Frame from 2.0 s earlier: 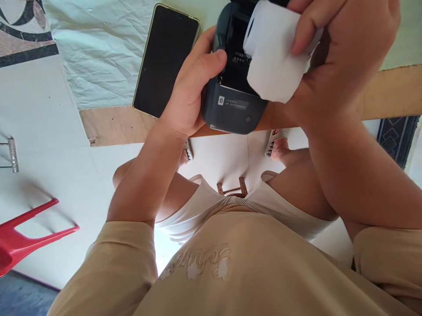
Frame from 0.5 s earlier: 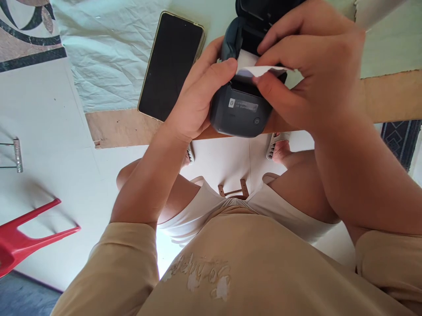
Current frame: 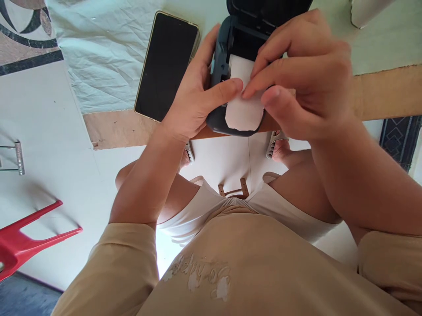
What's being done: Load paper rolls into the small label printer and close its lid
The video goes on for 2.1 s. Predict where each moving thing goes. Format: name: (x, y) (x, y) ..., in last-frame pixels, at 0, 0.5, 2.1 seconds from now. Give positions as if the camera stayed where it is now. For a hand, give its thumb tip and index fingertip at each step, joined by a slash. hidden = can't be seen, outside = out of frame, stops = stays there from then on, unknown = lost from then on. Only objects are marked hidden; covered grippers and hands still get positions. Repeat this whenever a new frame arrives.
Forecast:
small white paper roll with narrow core: (244, 83) (247, 87) (240, 111)
left hand: (244, 68)/(246, 28) (244, 90)/(245, 17) (228, 76)/(250, 17)
right hand: (266, 101)/(244, 96) (329, 14)/outside (254, 93)/(264, 15)

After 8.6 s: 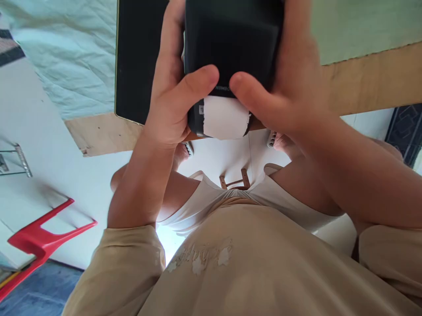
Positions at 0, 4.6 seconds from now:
left hand: (221, 71)/outside (187, 52)/outside
right hand: (242, 72)/outside (284, 72)/(250, 62)

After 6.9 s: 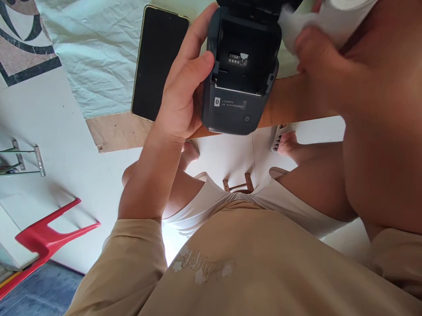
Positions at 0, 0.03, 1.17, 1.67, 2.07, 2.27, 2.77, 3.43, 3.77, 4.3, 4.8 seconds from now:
white paper roll with wide black core: hidden hidden hidden hidden hidden (256, 71) (255, 52) (259, 48) (246, 63) (241, 81) (240, 109)
left hand: (211, 52)/(236, 8) (212, 52)/(236, 8) (211, 55)/(233, 8) (211, 55)/(232, 10) (211, 53)/(233, 9) (212, 54)/(240, 10) (209, 53)/(229, 9) (214, 53)/(230, 13) (213, 53)/(231, 13) (211, 81)/(285, 71) (230, 95)/(221, 15)

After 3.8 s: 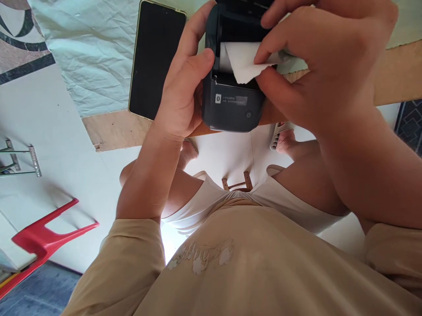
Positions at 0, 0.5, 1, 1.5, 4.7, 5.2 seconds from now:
dark label printer: (237, 68) (238, 66) (239, 64) (239, 66) (236, 65) (234, 59)
white paper roll with wide black core: (245, 60) (240, 77) (239, 107) (231, 117) hidden outside
left hand: (212, 49)/(230, 7) (209, 77)/(284, 68) (229, 93)/(219, 9) (227, 76)/(223, 26) (210, 42)/(235, 44) (206, 40)/(229, 40)
right hand: (275, 73)/(263, 59) (259, 104)/(252, 83) (281, 73)/(271, 35) (257, 91)/(253, 12) unknown

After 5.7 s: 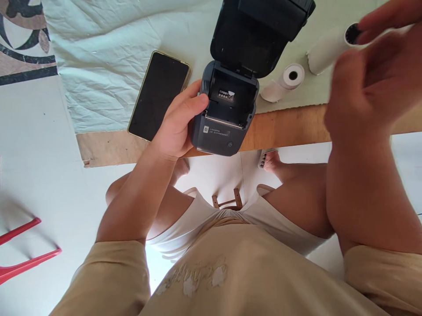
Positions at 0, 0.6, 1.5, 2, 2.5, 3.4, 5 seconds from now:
dark label printer: (224, 105) (225, 105) (223, 109) (223, 109) (229, 108) (237, 107) (239, 108)
small white paper roll with narrow core: (284, 83) (299, 66) (238, 91) (227, 118) (228, 121) (228, 143) (229, 140)
left hand: (208, 94)/(223, 91) (201, 92)/(223, 93) (209, 97)/(223, 90) (211, 101)/(222, 96) (223, 130)/(228, 87) (198, 114)/(178, 56) (155, 109)/(154, 93)
right hand: (323, 74)/(334, 35) (294, 87)/(313, 38) (253, 105)/(246, 96) (230, 150)/(232, 138) (292, 83)/(305, 14) (245, 129)/(257, 70) (245, 123)/(258, 67)

